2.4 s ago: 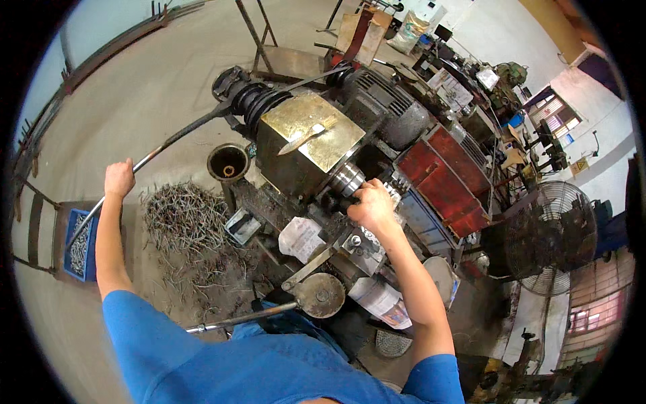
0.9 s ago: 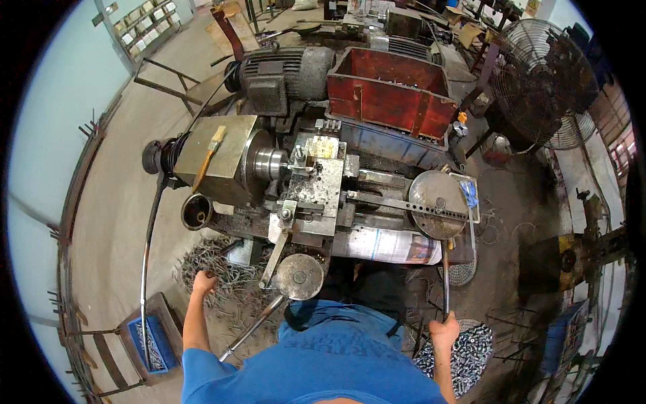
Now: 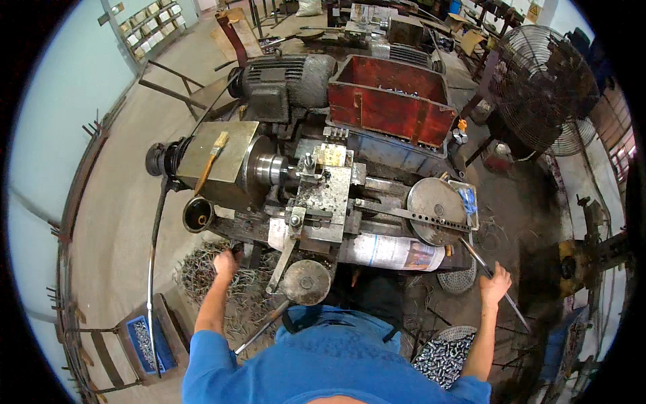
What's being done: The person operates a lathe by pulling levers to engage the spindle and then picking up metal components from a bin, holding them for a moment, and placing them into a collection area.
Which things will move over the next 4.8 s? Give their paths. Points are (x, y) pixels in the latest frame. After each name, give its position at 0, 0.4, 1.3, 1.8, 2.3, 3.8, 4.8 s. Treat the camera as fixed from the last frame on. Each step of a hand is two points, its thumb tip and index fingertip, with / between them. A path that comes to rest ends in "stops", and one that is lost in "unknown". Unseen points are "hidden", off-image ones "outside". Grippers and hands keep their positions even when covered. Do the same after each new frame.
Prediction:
long bent steel clamp lever: (152, 255) (152, 255) (171, 255) (174, 245) (159, 241) (168, 276) (168, 276)
small shiny metal workpiece: (290, 170) (290, 170) (291, 168) (402, 78) hidden hidden hidden
small shiny metal workpiece: hidden hidden hidden hidden hidden (337, 248) (296, 165)
left hand: (242, 253)/(231, 255) (240, 260)/(231, 256) (182, 266)/(171, 270) (181, 256)/(180, 261) (169, 248)/(168, 254) (328, 244)/(341, 258) (165, 252)/(158, 244)
right hand: (487, 279)/(499, 263) (446, 235)/(450, 213) (293, 189)/(295, 183) (398, 115)/(394, 83) (481, 307)/(486, 297) (353, 285)/(339, 257) (303, 185)/(304, 178)

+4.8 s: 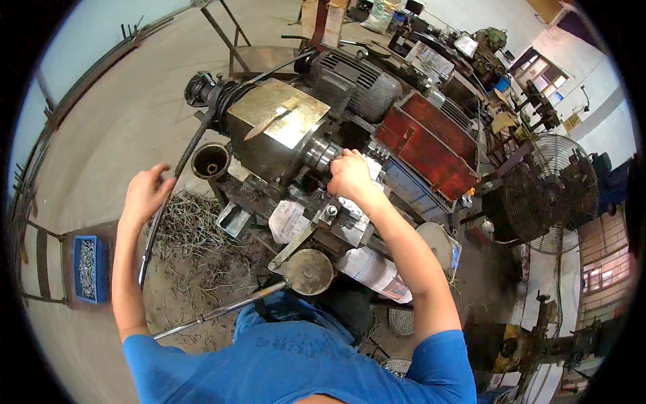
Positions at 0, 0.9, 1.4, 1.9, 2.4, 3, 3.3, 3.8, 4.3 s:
long bent steel clamp lever: (161, 207) (139, 171) (147, 180) (147, 180) (147, 180) (147, 180) (147, 180) (147, 180) (145, 186)
straight steel feed lever: (462, 329) (462, 329) (462, 329) (426, 337) (408, 326) (452, 332) (458, 329) stops
short black spindle switch handle: hidden hidden (217, 203) (194, 218) (197, 216) (222, 210) (221, 216) hidden hidden
lathe tool carriage: (353, 207) (353, 207) (353, 207) (338, 197) (341, 194) (350, 198) (356, 202) stops
left hand: (173, 183)/(167, 171) (137, 178)/(135, 171) (214, 220)/(216, 213) (196, 230)/(192, 225) (195, 226)/(194, 224) (227, 218)/(216, 212) (228, 226)/(219, 220) (190, 196)/(188, 188) (147, 192)/(137, 197)
right hand: (337, 182)/(340, 177) (338, 187)/(339, 174) (441, 280)/(449, 262) (419, 353)/(427, 352) (385, 356)/(395, 355) (447, 335)/(459, 327) (447, 310)/(459, 298) (357, 197)/(347, 180) (354, 194)/(348, 179)

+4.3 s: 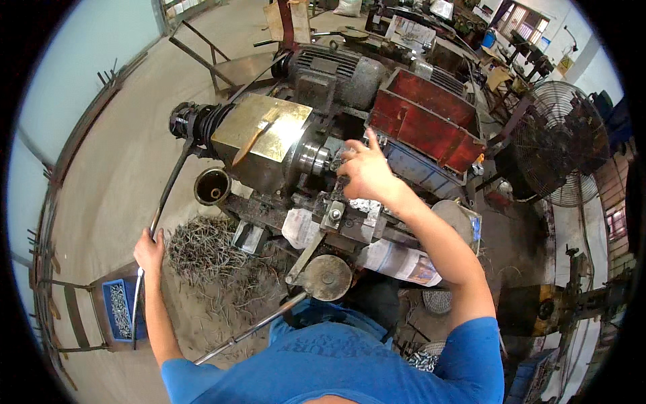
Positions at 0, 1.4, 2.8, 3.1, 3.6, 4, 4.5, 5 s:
long bent steel clamp lever: (154, 224) (167, 205) (175, 244) (175, 244) (175, 244) (175, 244) (173, 245) (146, 231)
small shiny metal workpiece: hidden hidden (440, 317) (377, 255) (368, 252) (339, 204) (335, 163) (337, 164)
left hand: (158, 230)/(149, 237) (171, 227)/(171, 226) (197, 223)/(194, 208) (369, 251)/(374, 268) (373, 254)/(360, 264) (293, 221)/(290, 228) (182, 255)/(171, 252) (144, 244)/(141, 242)
right hand: (356, 190)/(348, 175) (478, 249)/(483, 228) (440, 337)/(442, 324) (394, 297)/(390, 269) (377, 281)/(368, 262) (354, 225)/(342, 209) (339, 179)/(340, 174) (333, 181)/(339, 173)

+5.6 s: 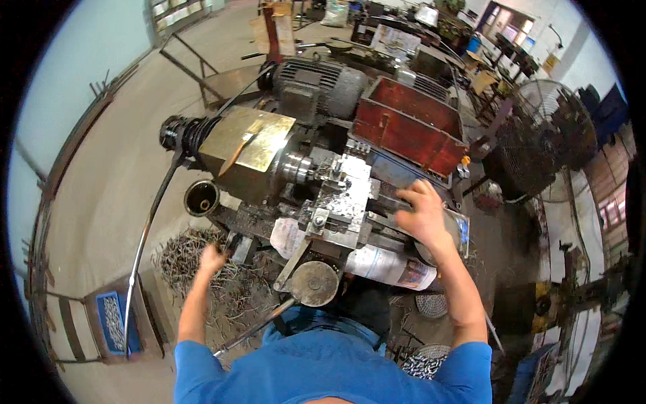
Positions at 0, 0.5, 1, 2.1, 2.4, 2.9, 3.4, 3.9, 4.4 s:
long bent steel clamp lever: (141, 240) (141, 240) (141, 240) (141, 240) (141, 240) (163, 228) (170, 225) (168, 216) (167, 211)
straight steel feed lever: (487, 318) (481, 310) (435, 313) (481, 308) stops
short black spindle switch handle: (222, 248) (219, 242) (203, 265) (229, 243) (221, 243) hidden hidden hidden hidden
small shiny metal workpiece: (314, 173) (314, 173) (314, 173) (314, 173) (314, 173) (303, 169) (386, 122) hidden hidden
left hand: (224, 249)/(218, 245) (219, 251)/(214, 243) (205, 272)/(204, 274) (235, 253)/(226, 248) (227, 248)/(219, 244) (168, 237)/(155, 239) (178, 237)/(176, 236) (165, 234)/(165, 237) (165, 224)/(165, 228)
right hand: (402, 214)/(402, 197) (476, 311)/(480, 305) (423, 345)/(430, 343) (457, 294)/(466, 279) (402, 235)/(403, 212) (314, 191)/(314, 186) (388, 152)/(389, 135) (456, 272)/(460, 259) (422, 370)/(427, 365)

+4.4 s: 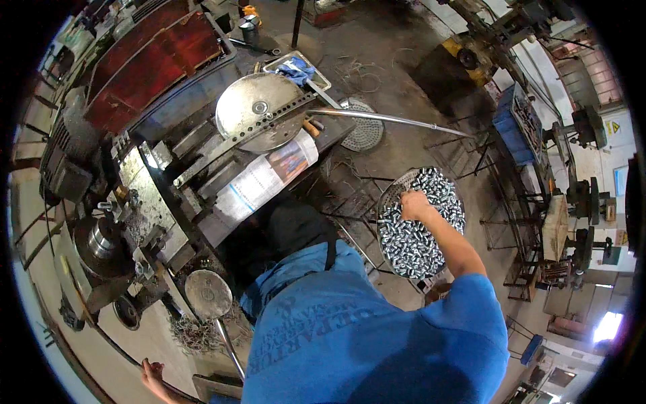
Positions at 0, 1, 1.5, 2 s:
long bent steel clamp lever: (128, 358) (145, 388) stops
small shiny metal workpiece: hidden (321, 185) (195, 265) (173, 271)
left hand: (141, 358)/(145, 358) (123, 337)/(118, 326) (194, 269)/(207, 271) (169, 277)/(187, 283)
right hand: (406, 213)/(407, 203) (341, 219)/(323, 195) (234, 281)/(203, 275) (207, 279)/(180, 283)

